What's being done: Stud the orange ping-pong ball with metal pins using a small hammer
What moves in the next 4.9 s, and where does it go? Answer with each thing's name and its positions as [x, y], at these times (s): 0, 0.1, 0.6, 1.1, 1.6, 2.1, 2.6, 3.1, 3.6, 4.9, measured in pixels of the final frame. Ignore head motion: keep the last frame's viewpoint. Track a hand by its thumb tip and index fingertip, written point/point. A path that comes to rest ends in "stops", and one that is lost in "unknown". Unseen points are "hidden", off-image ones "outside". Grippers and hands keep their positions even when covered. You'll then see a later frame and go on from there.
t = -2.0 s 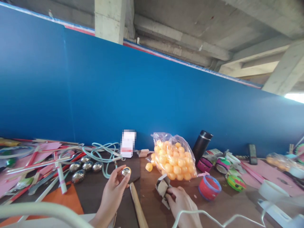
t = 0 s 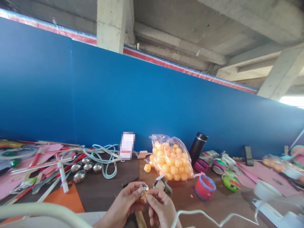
left hand: [142, 187]/[146, 186] [142, 188]/[146, 185] [144, 188]/[147, 189] [144, 189]/[147, 190] [144, 189]/[146, 190] [144, 190]/[146, 189] [143, 190]/[146, 189] [143, 191]/[146, 189] [144, 190]/[146, 189] [144, 194]/[146, 191]

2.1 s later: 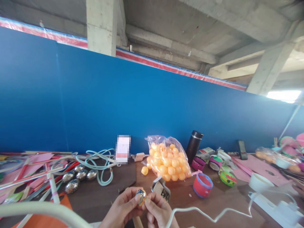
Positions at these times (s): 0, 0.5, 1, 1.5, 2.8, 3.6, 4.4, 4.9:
left hand: [140, 194]/[143, 193] [140, 195]/[144, 193] [140, 195]/[143, 193] [140, 195]/[143, 193] [141, 199]/[143, 195] [142, 198]/[144, 196] [139, 193]/[143, 191] [142, 204]/[144, 191]
right hand: [148, 198]/[147, 205] [148, 198]/[147, 205] [148, 198]/[147, 205] [148, 199]/[147, 205] [145, 199]/[146, 206] [144, 199]/[146, 208] [149, 196]/[149, 202] [151, 195]/[149, 197]

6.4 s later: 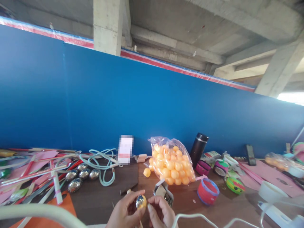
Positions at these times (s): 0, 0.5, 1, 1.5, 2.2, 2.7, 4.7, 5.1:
left hand: [145, 205]/[147, 193] [144, 206]/[144, 192] [145, 207]/[143, 190] [145, 212]/[145, 193] [143, 210]/[146, 191] [143, 208]/[144, 192] [137, 214]/[145, 193] [138, 214]/[146, 193]
right hand: [148, 202]/[147, 205] [148, 203]/[147, 206] [149, 201]/[146, 207] [147, 203]/[148, 207] [152, 197]/[150, 203] [151, 198]/[150, 204] [149, 203]/[150, 210] [148, 204]/[149, 209]

